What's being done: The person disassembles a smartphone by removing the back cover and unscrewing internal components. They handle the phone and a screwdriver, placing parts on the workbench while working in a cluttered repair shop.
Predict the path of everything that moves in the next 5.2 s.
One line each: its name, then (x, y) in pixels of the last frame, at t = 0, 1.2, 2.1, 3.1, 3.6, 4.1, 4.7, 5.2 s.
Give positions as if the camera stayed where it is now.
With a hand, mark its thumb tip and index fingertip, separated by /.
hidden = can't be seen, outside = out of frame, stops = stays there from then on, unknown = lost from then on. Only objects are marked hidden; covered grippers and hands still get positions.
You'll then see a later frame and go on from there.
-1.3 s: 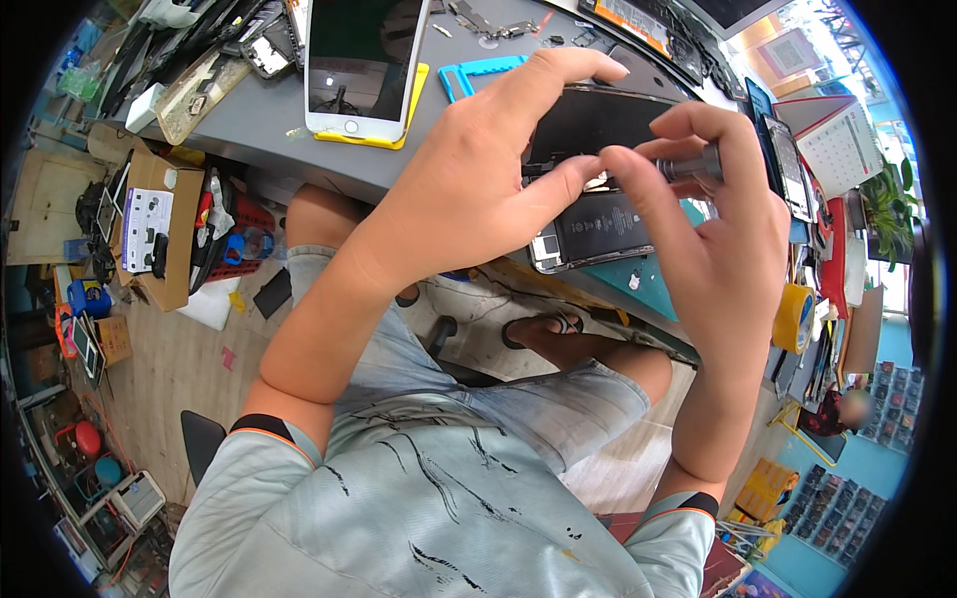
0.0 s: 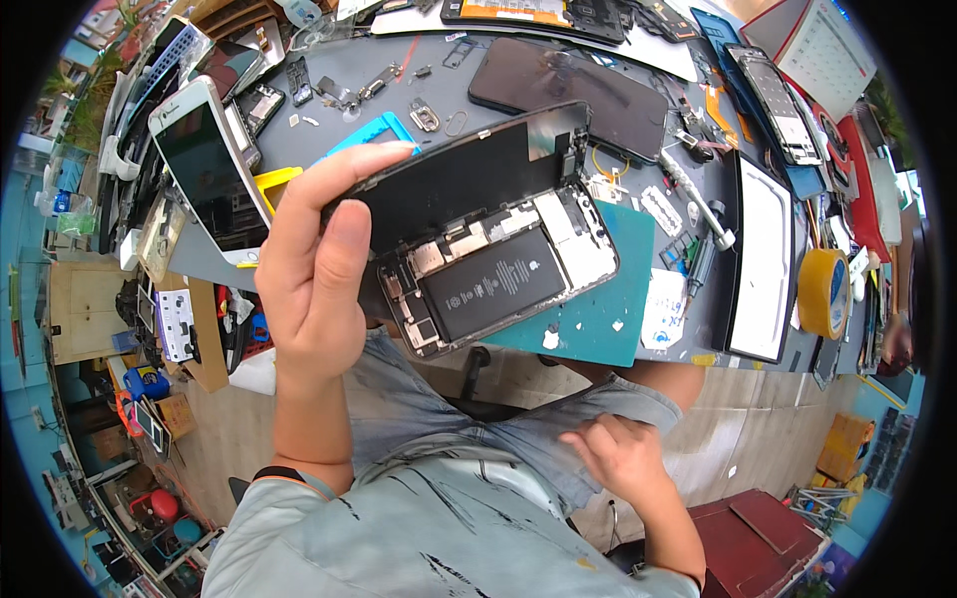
opened black smartphone: (486, 239) (482, 240) (480, 245) (478, 251) (477, 249) (477, 248) (478, 259) (481, 255)
left hand: (345, 208)/(380, 154) (340, 219)/(378, 163) (361, 225)/(395, 173) (358, 243)/(396, 189) unknown
right hand: (564, 440)/(591, 443) (634, 413)/(638, 414) (636, 411)/(639, 414) (637, 415)/(640, 418) (636, 411)/(639, 414) (636, 409)/(640, 415) (637, 407)/(640, 412) (603, 437)/(612, 432)

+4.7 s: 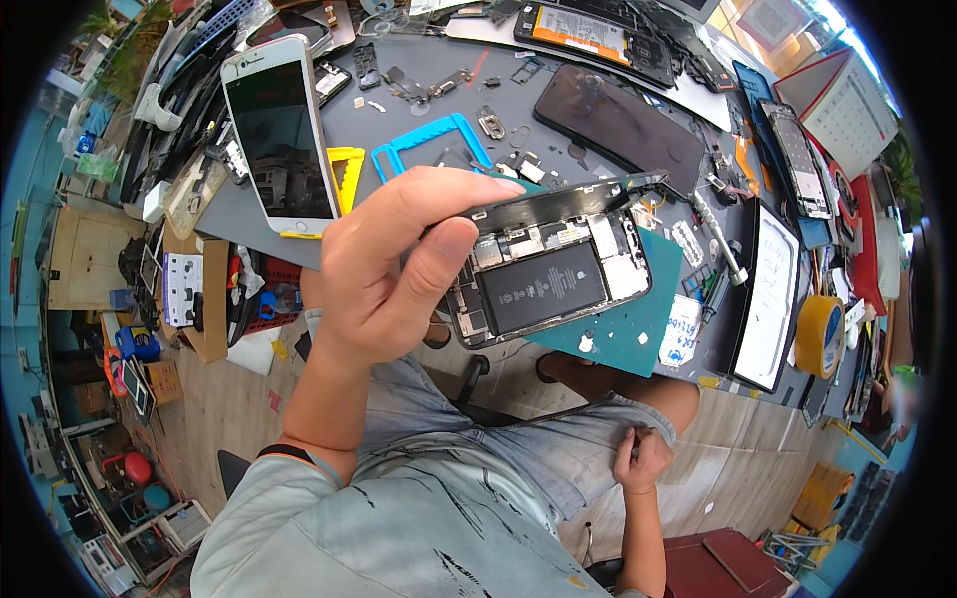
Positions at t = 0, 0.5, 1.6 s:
left hand: (459, 226)/(492, 190) (473, 220)/(491, 178) (486, 240)/(503, 199)
right hand: (631, 429)/(634, 434) (600, 453)/(610, 448) (492, 320)/(578, 240)

